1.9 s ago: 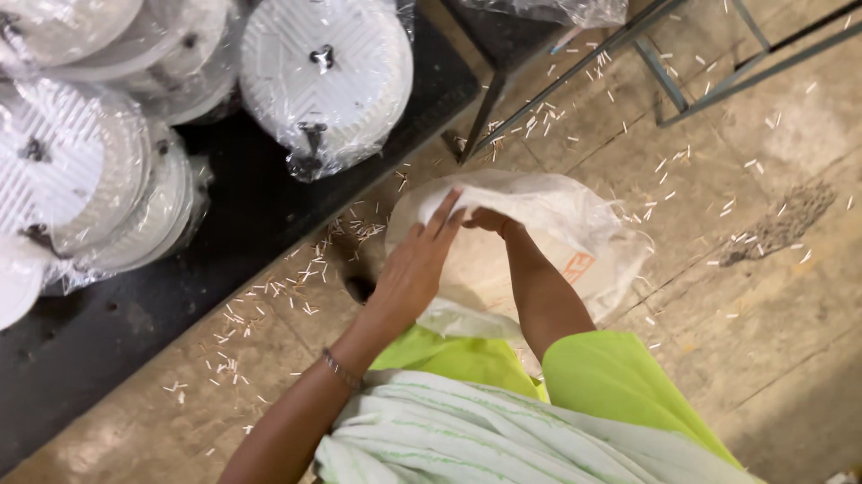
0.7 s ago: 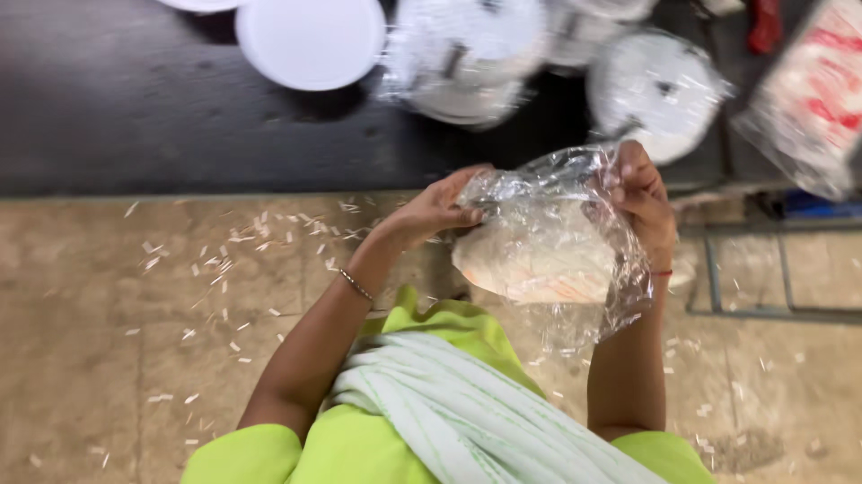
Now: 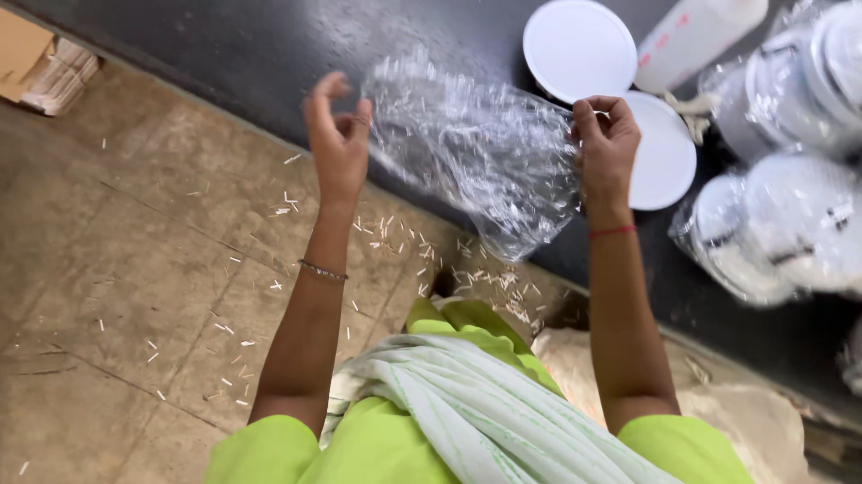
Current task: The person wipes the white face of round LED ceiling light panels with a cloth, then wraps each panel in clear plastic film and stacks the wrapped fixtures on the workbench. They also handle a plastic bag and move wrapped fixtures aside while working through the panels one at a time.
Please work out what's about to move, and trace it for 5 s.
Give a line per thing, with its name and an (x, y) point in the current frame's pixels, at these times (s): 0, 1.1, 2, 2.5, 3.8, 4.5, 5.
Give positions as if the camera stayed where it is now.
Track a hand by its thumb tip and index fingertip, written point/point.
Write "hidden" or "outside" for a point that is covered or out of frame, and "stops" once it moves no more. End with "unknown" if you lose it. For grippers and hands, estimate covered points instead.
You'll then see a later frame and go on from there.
clear plastic bag: (474, 151) (382, 16) (408, 72) (379, 52) (390, 66) (377, 44) (372, 41)
round white LED panel: (579, 51) (579, 51) (579, 51) (579, 51) (579, 51) (582, 51) (526, 118)
left hand: (369, 100)/(349, 79) (407, 37)/(416, 13) (347, 31)/(341, 34) (310, 35)/(282, 44) (392, 28)/outside (458, 99)/(440, 38) (451, 59)/(444, 39)
right hand: (582, 104)/(584, 111) (425, 88)/(426, 66) (393, 53)/outside (425, 89)/(434, 50) (396, 153)/(416, 81) (543, 86)/(559, 58) (605, 105)/(596, 101)

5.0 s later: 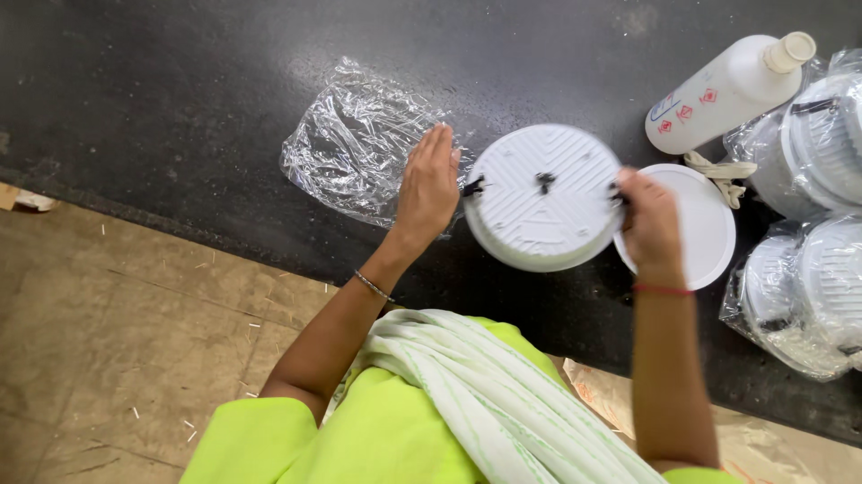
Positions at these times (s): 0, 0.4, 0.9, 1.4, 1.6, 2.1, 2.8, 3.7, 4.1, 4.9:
clear plastic bag: (370, 145) (368, 157) (390, 156) (394, 159) (426, 170) (454, 226) (456, 240) (439, 251) (433, 254) (448, 378)
round white LED panel: (544, 196) (469, 205) (388, 154) (376, 150) (381, 145) (427, 245) (435, 257) (428, 257) (422, 260) (454, 383)
left hand: (457, 152)/(445, 127) (473, 184)/(466, 151) (467, 242)/(462, 187) (384, 190)/(404, 160) (384, 173)/(380, 136) (415, 205)/(427, 197) (436, 212)/(438, 196) (471, 210)/(479, 203) (441, 201)/(455, 186) (482, 301)/(489, 292)
right hand: (626, 174)/(616, 169) (535, 211)/(525, 199) (459, 167)/(446, 157) (442, 170)/(436, 155) (535, 160)/(518, 149) (460, 203)/(451, 187) (453, 191)/(445, 161) (469, 202)/(459, 204) (460, 195)/(450, 183) (488, 339)/(469, 334)

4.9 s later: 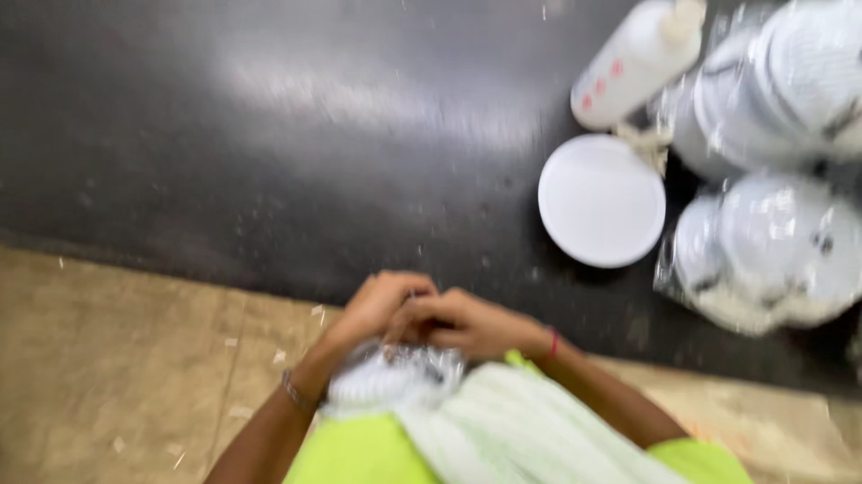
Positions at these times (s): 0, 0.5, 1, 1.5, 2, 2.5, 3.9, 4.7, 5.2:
white woven sack with orange print: (727, 419) (727, 419) (727, 419) (727, 419) (727, 419) (727, 419) (727, 419) (753, 414) (702, 445)
clear plastic bag: (393, 376) (387, 317) (449, 265) (459, 277) (453, 287) (450, 286) outside outside outside
round white LED panel: (391, 382) (383, 321) (447, 274) (456, 283) (446, 292) (448, 290) outside outside outside
left hand: (428, 295)/(437, 285) (439, 285)/(442, 280) (459, 244)/(468, 210) (453, 261)/(455, 251) (458, 266)/(458, 255) (457, 250)/(457, 244) (737, 338)/(740, 318) (764, 435)/(780, 439) (713, 420)/(743, 424)
right hand: (425, 333)/(404, 330) (445, 341)/(419, 284) (480, 261)/(476, 227) (482, 249)/(471, 232) (480, 267)/(473, 250) (476, 280)/(470, 254) outside (715, 417)/(746, 397) (684, 482)/(677, 468)

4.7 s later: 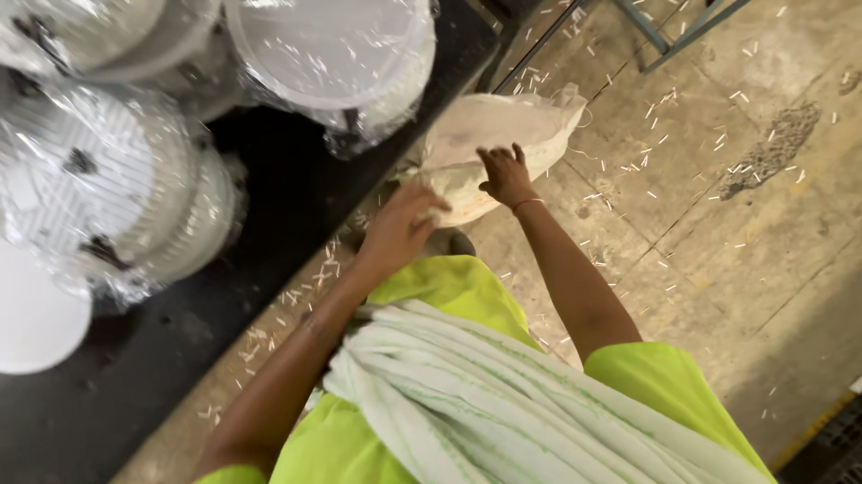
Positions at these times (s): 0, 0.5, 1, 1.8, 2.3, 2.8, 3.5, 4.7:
white woven sack with orange print: (492, 151) (512, 199) (555, 213) (506, 151) (467, 186) stops
clear plastic bag: hidden hidden hidden hidden (430, 214) (146, 416) (11, 469) outside
left hand: (433, 218)/(444, 206) (469, 195)/(492, 169) (524, 230)/(560, 188) (469, 185)/(443, 122) (355, 285)/(346, 269) outside/(101, 473) outside outside
right hand: (475, 186)/(473, 147) (510, 249)/(501, 244) (521, 201)/(521, 197) (543, 133)/(532, 129) (479, 125)/(460, 109) (178, 346)/(167, 329) outside outside

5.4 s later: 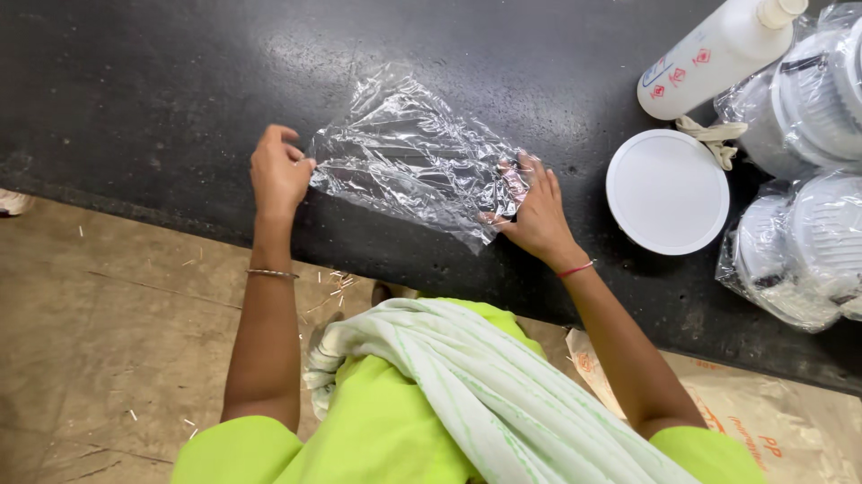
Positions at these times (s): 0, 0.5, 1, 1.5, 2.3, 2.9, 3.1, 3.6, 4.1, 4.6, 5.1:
clear plastic bag: (415, 159) (411, 148) (405, 144) (397, 141) (434, 158) (437, 167) (442, 161) (508, 177) (521, 232) (531, 241) (527, 246)
round white LED panel: (667, 192) (667, 192) (666, 189) (678, 179) (465, 183) (434, 152) (432, 150) (470, 209) (489, 251) (499, 259) (501, 257)
left hand: (314, 153)/(300, 130) (409, 100)/(392, 64) (481, 230)/(474, 162) (465, 176)/(460, 154) (524, 231)/(527, 196) (381, 210)/(413, 167) (426, 199)/(454, 173) (448, 172)/(451, 144) (485, 190)/(490, 179) (493, 191)/(496, 188) (493, 214)/(496, 207)
right hand: (482, 217)/(500, 160) (487, 242)/(506, 195) (604, 219)/(619, 198) (761, 178)/(754, 171) (532, 200)/(522, 188) (488, 176)/(489, 161) (486, 168)/(480, 154) (647, 146)/(640, 130) (513, 205)/(506, 198) (517, 204)/(507, 200) (535, 216)/(510, 202)

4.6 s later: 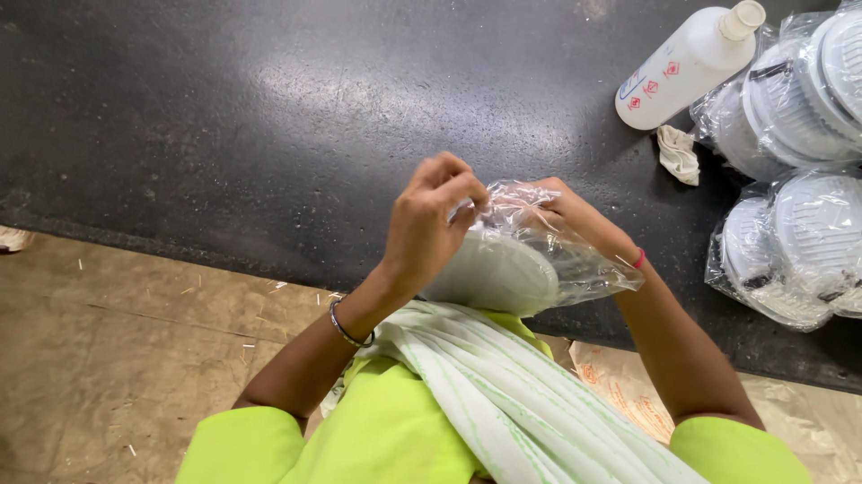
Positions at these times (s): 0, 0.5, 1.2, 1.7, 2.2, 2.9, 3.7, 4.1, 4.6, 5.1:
clear plastic bag: (519, 253) (515, 257) (483, 256) (478, 269) (486, 275) (708, 417) outside outside outside outside
round white LED panel: (488, 272) (487, 269) (482, 273) (479, 278) (483, 281) (706, 424) outside outside outside outside
left hand: (478, 206)/(480, 202) (480, 228)/(484, 222) (508, 204)/(507, 192) (475, 225)/(473, 221) (487, 208)/(492, 196) (712, 401)/(735, 370) outside outside outside (767, 432)/(760, 407)
right hand: (503, 217)/(494, 214) (519, 228)/(496, 215) (516, 210)/(500, 192) (506, 234)/(497, 221) (503, 265)/(514, 237) (723, 412)/(735, 382) outside outside (798, 450)/(795, 435) (723, 401)/(713, 387)

